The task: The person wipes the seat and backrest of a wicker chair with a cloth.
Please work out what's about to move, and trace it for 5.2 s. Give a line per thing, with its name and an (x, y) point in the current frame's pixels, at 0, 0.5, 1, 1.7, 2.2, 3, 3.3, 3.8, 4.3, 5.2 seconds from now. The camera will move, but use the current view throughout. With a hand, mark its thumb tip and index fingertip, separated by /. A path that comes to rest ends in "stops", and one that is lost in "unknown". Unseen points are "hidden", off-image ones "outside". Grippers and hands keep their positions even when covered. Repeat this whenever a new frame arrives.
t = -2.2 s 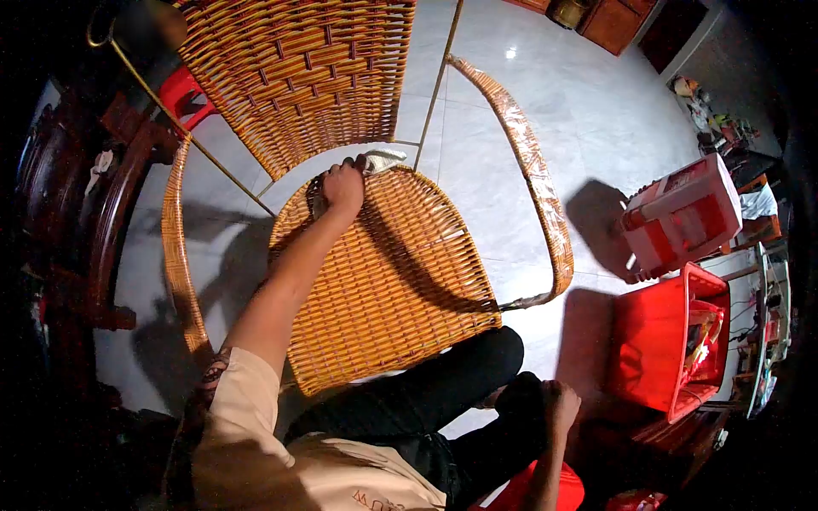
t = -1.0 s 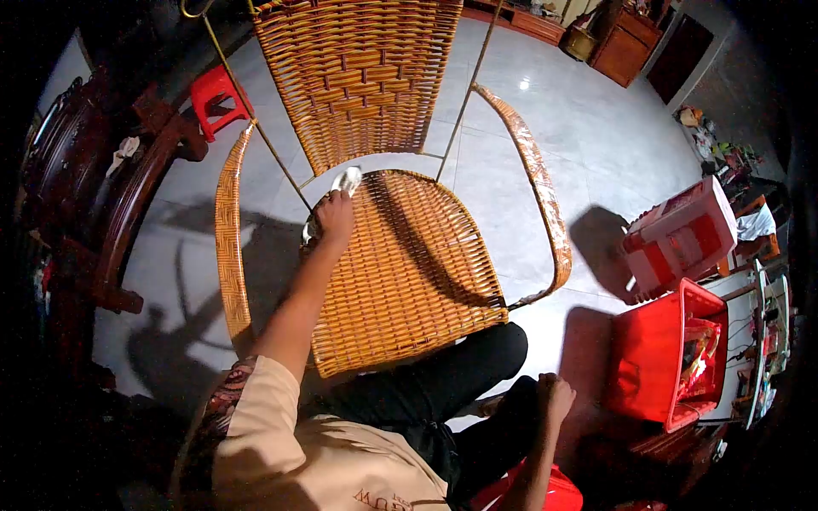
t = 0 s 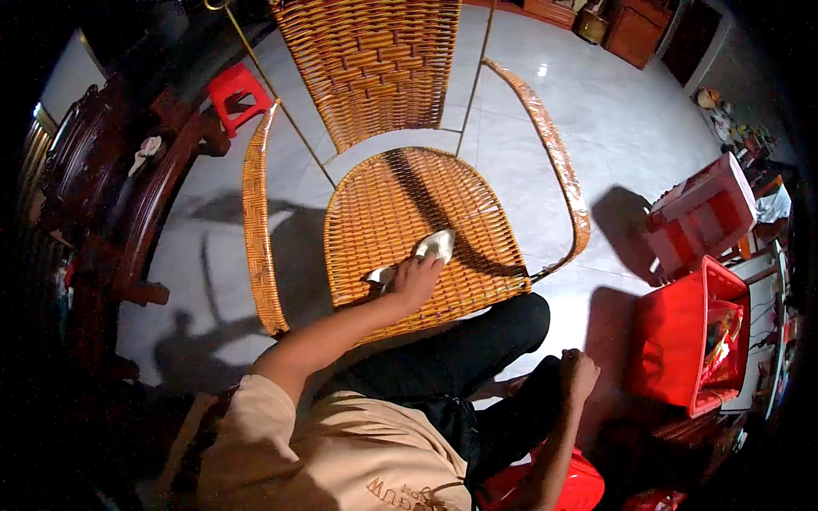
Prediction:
white cleaning cloth: (428, 250) (432, 268) (442, 278) (478, 270) (504, 259) (444, 288) (544, 231) (572, 203) (511, 66) (481, 91)
left hand: (429, 273)/(434, 266) (438, 294)/(444, 289) (446, 305)/(445, 299) (483, 296)/(481, 290) (515, 286)/(516, 278) (446, 312)/(443, 305) (535, 259)/(535, 253) (592, 231)/(592, 226) (524, 83)/(526, 76) (482, 75)/(471, 72)

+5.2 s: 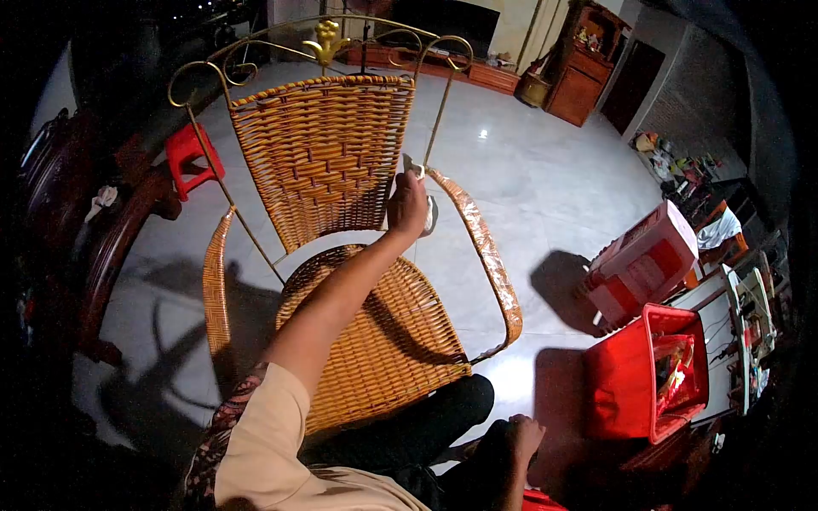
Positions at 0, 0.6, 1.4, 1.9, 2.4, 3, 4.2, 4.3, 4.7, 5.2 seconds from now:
white cleaning cloth: (422, 198) (416, 201) (385, 114) (340, 112) (370, 83) (285, 111) (342, 308) stops
left hand: (424, 181)/(414, 178) (411, 197)/(406, 184) (376, 145)/(388, 130) (325, 127)/(329, 116) (376, 113)/(379, 94) (274, 142)/(278, 126) (365, 331)/(373, 321) stops
right hand: (515, 420)/(518, 424) (516, 419)/(518, 421) (515, 418)/(517, 423) (514, 418)/(517, 421) (518, 422)/(521, 427) (513, 422)/(516, 423) outside outside outside outside

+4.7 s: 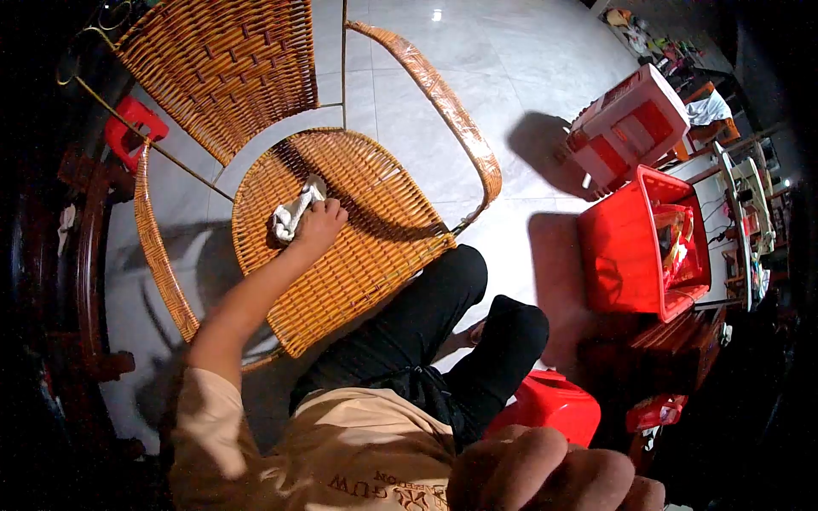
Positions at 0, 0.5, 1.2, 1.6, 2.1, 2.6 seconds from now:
white cleaning cloth: (295, 208) (296, 210) (325, 179) (275, 152) (345, 163) (401, 241)
left hand: (328, 223)/(332, 212) (330, 224)/(334, 210) (345, 205)/(345, 202) (292, 156)/(288, 146) (374, 171)/(374, 160) (427, 263)/(431, 256)
right hand: outside outside (530, 308)/(539, 299) (540, 309)/(543, 308) (532, 301)/(536, 301) (532, 305)/(536, 304)

